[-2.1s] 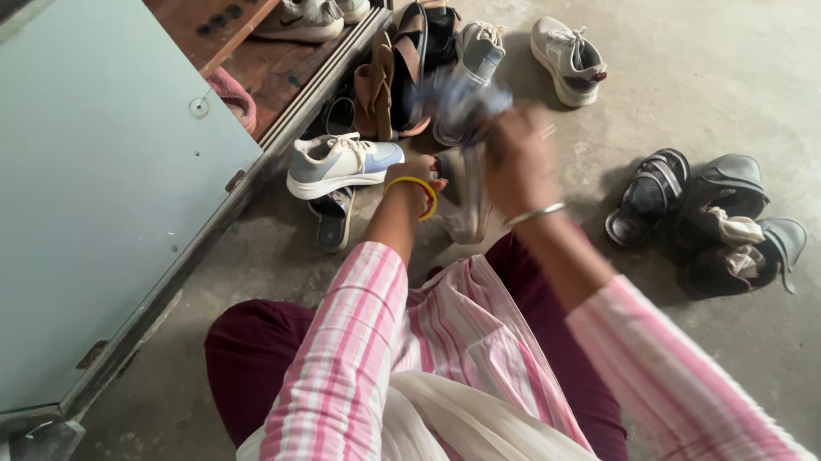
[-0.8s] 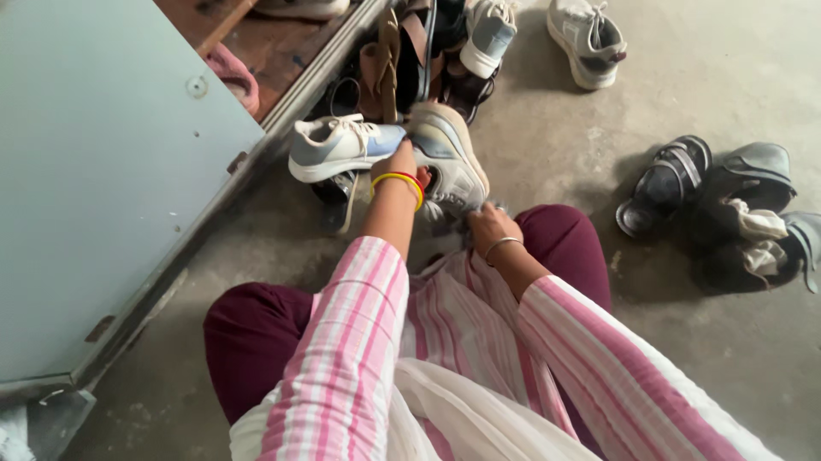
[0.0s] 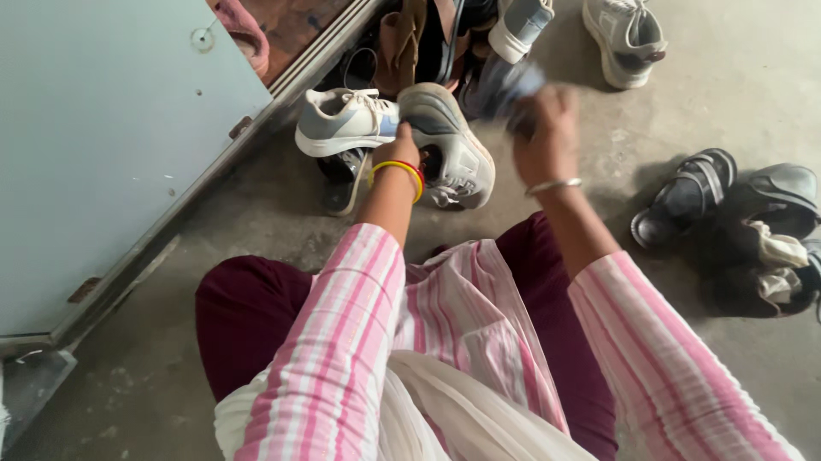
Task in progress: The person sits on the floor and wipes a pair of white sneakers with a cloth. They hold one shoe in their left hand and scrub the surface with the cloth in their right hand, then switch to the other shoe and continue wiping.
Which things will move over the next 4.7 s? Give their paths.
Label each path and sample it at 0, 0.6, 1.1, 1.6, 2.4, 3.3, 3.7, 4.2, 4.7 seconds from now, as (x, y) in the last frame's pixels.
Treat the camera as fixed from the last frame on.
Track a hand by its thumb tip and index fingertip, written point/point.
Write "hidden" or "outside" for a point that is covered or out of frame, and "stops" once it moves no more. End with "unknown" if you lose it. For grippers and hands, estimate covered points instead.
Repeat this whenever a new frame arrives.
blue checked cloth: (504, 92) (583, 50) (603, 71) (564, 84) (475, 200) (554, 17) (529, 199) (566, 88) (506, 124)
white and grey sneaker: (449, 147) (464, 143) (467, 146) (461, 144) (464, 141) (465, 156) (485, 161) (442, 187) (434, 167)
left hand: (403, 120)/(407, 155) (434, 112)/(419, 151) (440, 114)/(419, 149) (436, 118)/(416, 151) (445, 118)/(422, 149) (446, 124)/(429, 159) (460, 130)/(460, 146) (437, 160)/(420, 152) (430, 132)/(407, 127)
right hand: (526, 136)/(523, 117) (553, 130)/(563, 111) (574, 128)/(581, 111) (562, 133)/(558, 120) (496, 186)/(490, 178) (551, 117)/(553, 101) (556, 198)/(551, 178) (605, 109)/(608, 72) (516, 157)/(516, 145)

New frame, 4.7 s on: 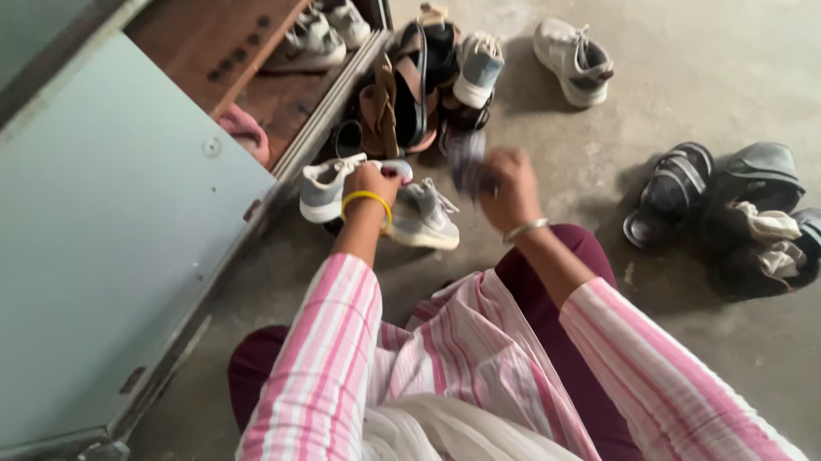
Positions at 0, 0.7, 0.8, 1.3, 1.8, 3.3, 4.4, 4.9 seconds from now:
blue checked cloth: (468, 164) (435, 171) (433, 252) (446, 260) (461, 243) (437, 189) (429, 277) (423, 247)
white and grey sneaker: (417, 214) (411, 212) (415, 212) (415, 215) (414, 216) (404, 201) (414, 210) (422, 221)
left hand: (407, 184)/(386, 184) (401, 177)/(385, 172) (401, 179)/(389, 173) (404, 185)/(391, 177) (409, 205)/(397, 177) (397, 215)/(401, 184) (417, 187)/(422, 184) (407, 197)/(405, 192)
right hand: (484, 190)/(481, 180) (461, 242)/(450, 223) (455, 262)/(445, 254) (454, 261)/(442, 248) (473, 247)/(464, 238) (463, 227)/(448, 220) (464, 266)/(445, 254) (444, 271)/(435, 257)

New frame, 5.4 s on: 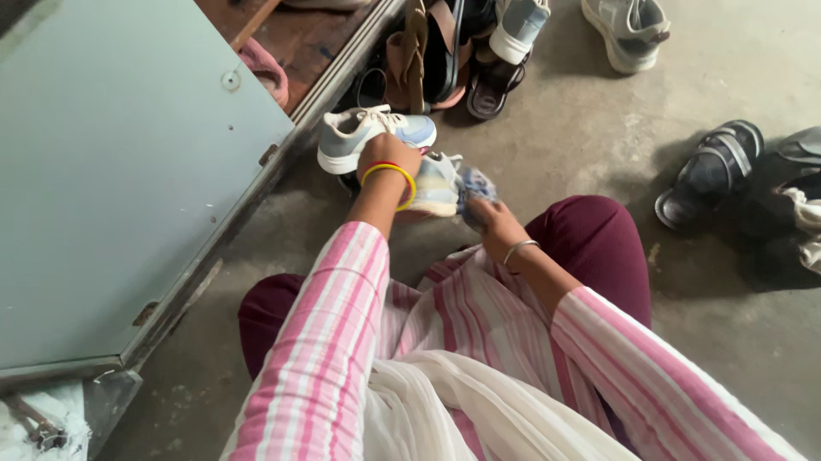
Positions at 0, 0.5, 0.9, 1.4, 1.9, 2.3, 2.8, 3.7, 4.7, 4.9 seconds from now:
blue checked cloth: (476, 195) (469, 178) (456, 166) (463, 171) (475, 191) (460, 187) (461, 188) (445, 178) (475, 209) (438, 147)
white and grey sneaker: (430, 187) (427, 190) (418, 185) (424, 182) (434, 186) (439, 174) (444, 170) (432, 181) (438, 159) (422, 162)
left hand: (423, 150)/(397, 153) (407, 154)/(386, 156) (403, 147)/(385, 144) (400, 140)/(394, 133) (410, 146)/(404, 134) (421, 136)/(418, 124) (433, 129)/(426, 120) (423, 146)/(420, 134) (428, 175)/(436, 156) (426, 181)/(431, 170)
right hand: (480, 222)/(467, 193) (486, 204)/(465, 186) (480, 209)/(460, 192) (477, 209)/(457, 177) (483, 213)/(467, 187) (468, 224)/(454, 204) (462, 225)/(455, 205) (455, 226)/(451, 210) (495, 212)/(482, 182) (481, 196)/(463, 159)

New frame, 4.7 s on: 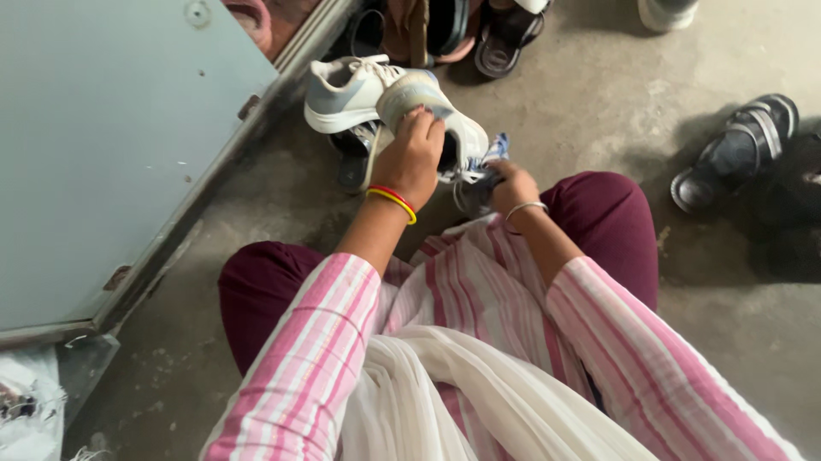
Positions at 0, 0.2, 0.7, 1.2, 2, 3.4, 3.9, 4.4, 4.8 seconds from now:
blue checked cloth: (480, 182) (444, 111) (442, 100) (459, 115) (488, 174) (470, 95) (524, 109) (560, 59) (514, 67)
white and grey sneaker: (443, 125) (425, 128) (416, 124) (417, 123) (449, 128) (439, 122) (438, 135) (415, 178) (410, 203)
left hand: (430, 144)/(440, 123) (428, 150)/(434, 138) (427, 159)/(430, 157) (425, 153)/(432, 136) (451, 143)/(460, 123) (436, 138)/(441, 129) (429, 140)/(430, 128) (354, 170)/(350, 171) (345, 206)/(340, 205)
right hand: (500, 186)/(489, 152) (487, 168)/(470, 126) (477, 169)/(459, 128) (478, 176)/(473, 131) (499, 173)/(487, 145) (490, 157)/(477, 129) (502, 163)/(504, 141) (533, 135)/(538, 109) (521, 127)/(511, 105)

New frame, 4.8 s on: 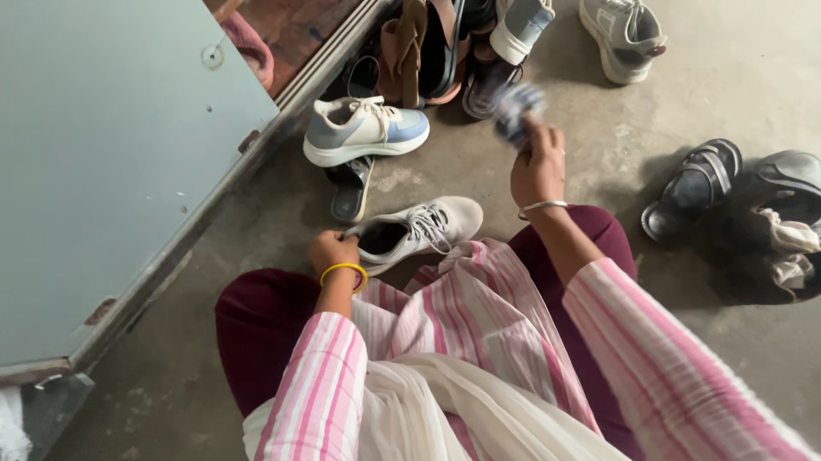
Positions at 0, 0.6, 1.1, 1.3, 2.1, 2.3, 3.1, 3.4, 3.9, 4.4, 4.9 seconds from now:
blue checked cloth: (516, 111) (577, 93) (580, 102) (436, 266) (533, 184) (549, 176) (592, 163) (606, 112) (621, 117) (562, 178) (499, 226)
white and grey sneaker: (413, 232) (425, 222) (429, 212) (429, 201) (478, 190) (489, 155) (466, 154) (466, 154) (466, 154) (466, 154) (468, 174)
white and grey sneaker: (621, 36) (621, 36) (621, 36) (621, 36) (621, 36) (621, 36) (621, 36) (621, 36) (628, 27) (624, 100) (556, 173)
left hand: (351, 233)/(346, 232) (380, 252)/(377, 248) (399, 239)/(397, 241) (408, 233)/(404, 230) (460, 210)/(459, 210) (479, 191)/(475, 190) (497, 158)/(514, 127) (539, 123)/(560, 86) (540, 111)/(560, 80) (490, 156)/(496, 132) (433, 214)/(430, 205)
right hand: (521, 164)/(512, 144) (539, 148)/(546, 127) (555, 136)/(574, 112) (463, 248)/(450, 232) (547, 199)/(551, 180) (558, 196)/(563, 178) (597, 138)/(610, 111) (610, 106)/(618, 71) (626, 92)/(632, 77) (567, 164)/(577, 160) (509, 217)/(503, 205)

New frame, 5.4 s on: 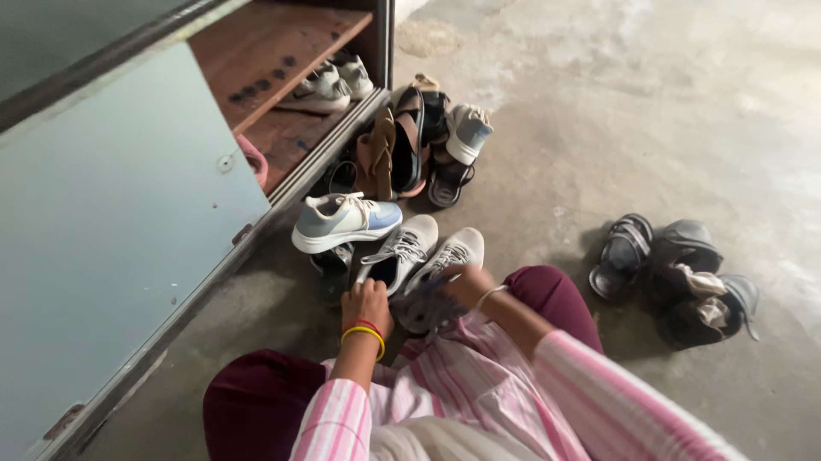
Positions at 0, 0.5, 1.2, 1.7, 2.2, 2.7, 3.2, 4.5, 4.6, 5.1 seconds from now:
blue checked cloth: (430, 305) (480, 225) (472, 199) (479, 195) (521, 184) (586, 122) (535, 153) (476, 226) (476, 222) (474, 242)
white and grey sneaker: (399, 255) (379, 264) (401, 226) stops
white and grey sneaker: (448, 262) (448, 262) (448, 262) (448, 262) (448, 262) (438, 258) (441, 259) (426, 232) stops
left hand: (381, 296)/(380, 289) (409, 315)/(406, 299) (401, 305)/(409, 273) (405, 304)/(410, 274) (412, 296)/(412, 281) (423, 269)/(421, 268) (422, 244)/(419, 252) (409, 199)/(411, 197) (414, 197)/(417, 196) (419, 197)/(422, 196)
right hand: (447, 284)/(442, 275) (508, 207)/(508, 194) (472, 207)/(477, 190) (475, 231)/(470, 224) (483, 226)/(480, 220) (520, 198)/(519, 188) (519, 192)/(521, 179) (488, 232)/(470, 211) (487, 231)/(472, 213) (475, 234)/(465, 225)

